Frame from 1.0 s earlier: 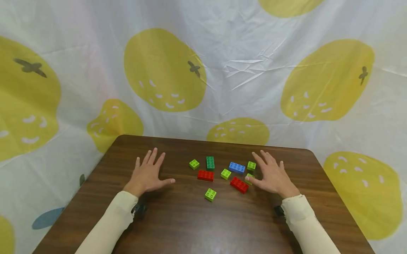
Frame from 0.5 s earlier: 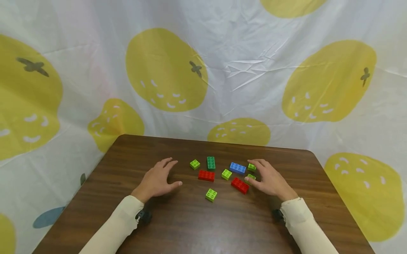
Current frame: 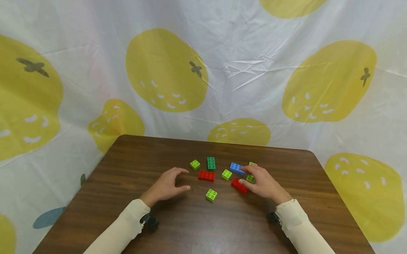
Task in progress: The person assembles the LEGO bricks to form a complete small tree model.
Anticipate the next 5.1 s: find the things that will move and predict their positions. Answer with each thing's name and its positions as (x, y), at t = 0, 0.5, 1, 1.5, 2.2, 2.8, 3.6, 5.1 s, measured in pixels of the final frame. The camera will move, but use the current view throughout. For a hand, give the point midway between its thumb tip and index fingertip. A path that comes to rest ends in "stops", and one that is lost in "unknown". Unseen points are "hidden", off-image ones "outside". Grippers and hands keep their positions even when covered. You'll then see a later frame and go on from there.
lime green square brick: (251, 179) (251, 179) (251, 179) (250, 178) (240, 177) (224, 184) (213, 194) (213, 195)
left hand: (193, 176) (201, 183) (209, 189) (212, 191) stops
right hand: (240, 173) (239, 172) (245, 173) (246, 174) (237, 173) (223, 181) (212, 190) (219, 187)

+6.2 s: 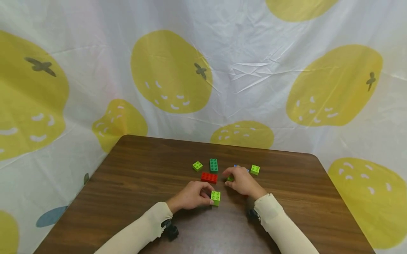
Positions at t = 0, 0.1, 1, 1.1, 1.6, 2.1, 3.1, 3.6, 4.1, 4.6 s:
lime green square brick: (230, 179) (230, 179) (225, 179) (224, 179) (221, 185) (216, 192) stops
right hand: (225, 177) (225, 176) (222, 176) (221, 176) (218, 181) (214, 189) stops

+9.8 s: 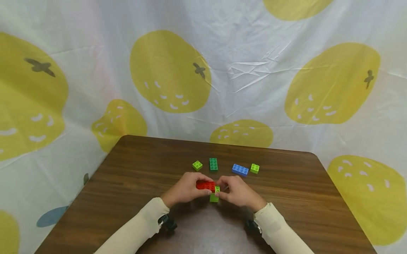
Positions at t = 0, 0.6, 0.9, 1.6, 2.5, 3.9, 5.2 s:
red rectangular brick: hidden hidden hidden (239, 184) (236, 181) (223, 187) (223, 188)
left hand: (214, 184) (215, 185) (215, 185) (214, 185) (214, 184) (215, 184) (212, 170)
right hand: (217, 188) (217, 188) (221, 185) (237, 180) (232, 177) (217, 184) (218, 186)

